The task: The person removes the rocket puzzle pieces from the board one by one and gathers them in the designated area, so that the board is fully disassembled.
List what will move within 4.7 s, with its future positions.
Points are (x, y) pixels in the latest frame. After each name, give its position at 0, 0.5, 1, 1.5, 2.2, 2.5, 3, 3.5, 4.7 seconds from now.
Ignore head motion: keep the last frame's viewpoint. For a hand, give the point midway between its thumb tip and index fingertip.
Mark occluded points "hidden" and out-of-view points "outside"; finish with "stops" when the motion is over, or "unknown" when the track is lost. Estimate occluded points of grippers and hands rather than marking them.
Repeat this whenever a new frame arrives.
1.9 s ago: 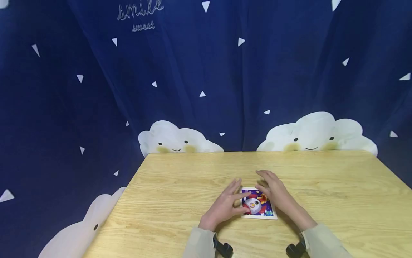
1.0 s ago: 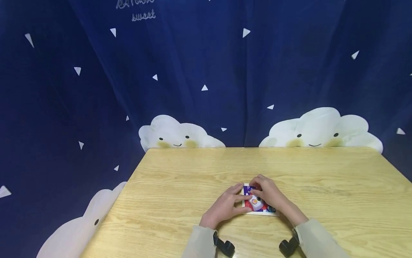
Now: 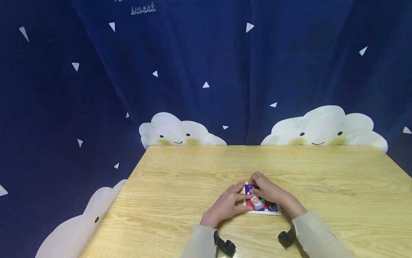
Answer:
purple corner puzzle piece: (249, 188) (250, 188) (249, 189) (250, 188) (253, 188) (256, 188) (262, 189) (272, 188) (293, 191)
right hand: (251, 187) (251, 187) (252, 186) (253, 183) (256, 184) (259, 184) (266, 184) (275, 185) (295, 187)

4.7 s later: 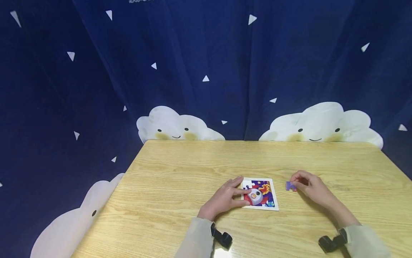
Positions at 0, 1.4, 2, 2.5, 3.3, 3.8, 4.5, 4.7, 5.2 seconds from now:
right hand: (292, 182) (295, 182) (295, 181) (291, 178) (272, 179) (261, 180) (257, 183) stops

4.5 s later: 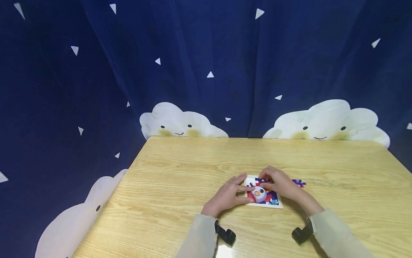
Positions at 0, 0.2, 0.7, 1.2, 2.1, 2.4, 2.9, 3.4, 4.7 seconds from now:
purple and red puzzle piece: (259, 181) (260, 181) (259, 181) (260, 181) (261, 181) (262, 180) (262, 180) (267, 180) (296, 182)
right hand: (261, 181) (260, 181) (260, 181) (260, 181) (263, 178) (264, 177) (264, 176) (269, 176) (298, 176)

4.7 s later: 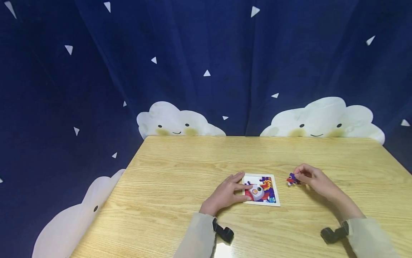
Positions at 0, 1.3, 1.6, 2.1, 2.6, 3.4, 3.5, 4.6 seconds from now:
purple and red puzzle piece: (293, 179) (313, 180) stops
right hand: (295, 174) (314, 175) (312, 175) (309, 174) (305, 172) (279, 176) (276, 178) (268, 180)

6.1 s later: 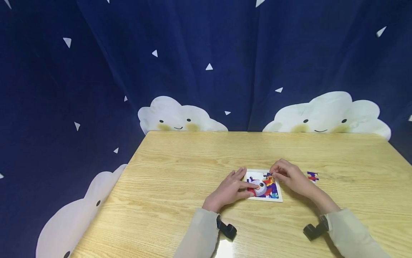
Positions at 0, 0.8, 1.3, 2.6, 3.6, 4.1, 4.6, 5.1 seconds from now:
purple and orange puzzle piece: (269, 177) (279, 174) (290, 174) (320, 176) (329, 176) stops
right hand: (272, 174) (283, 170) (294, 169) (321, 171) (332, 171) stops

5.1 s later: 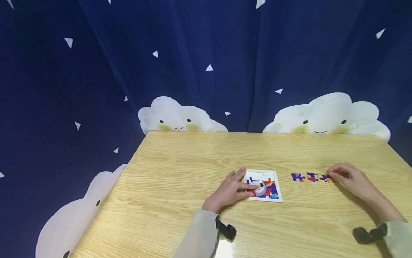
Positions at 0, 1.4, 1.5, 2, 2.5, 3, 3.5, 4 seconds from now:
right hand: (328, 171) (292, 174) (289, 174) (271, 175) (258, 178) (254, 180) stops

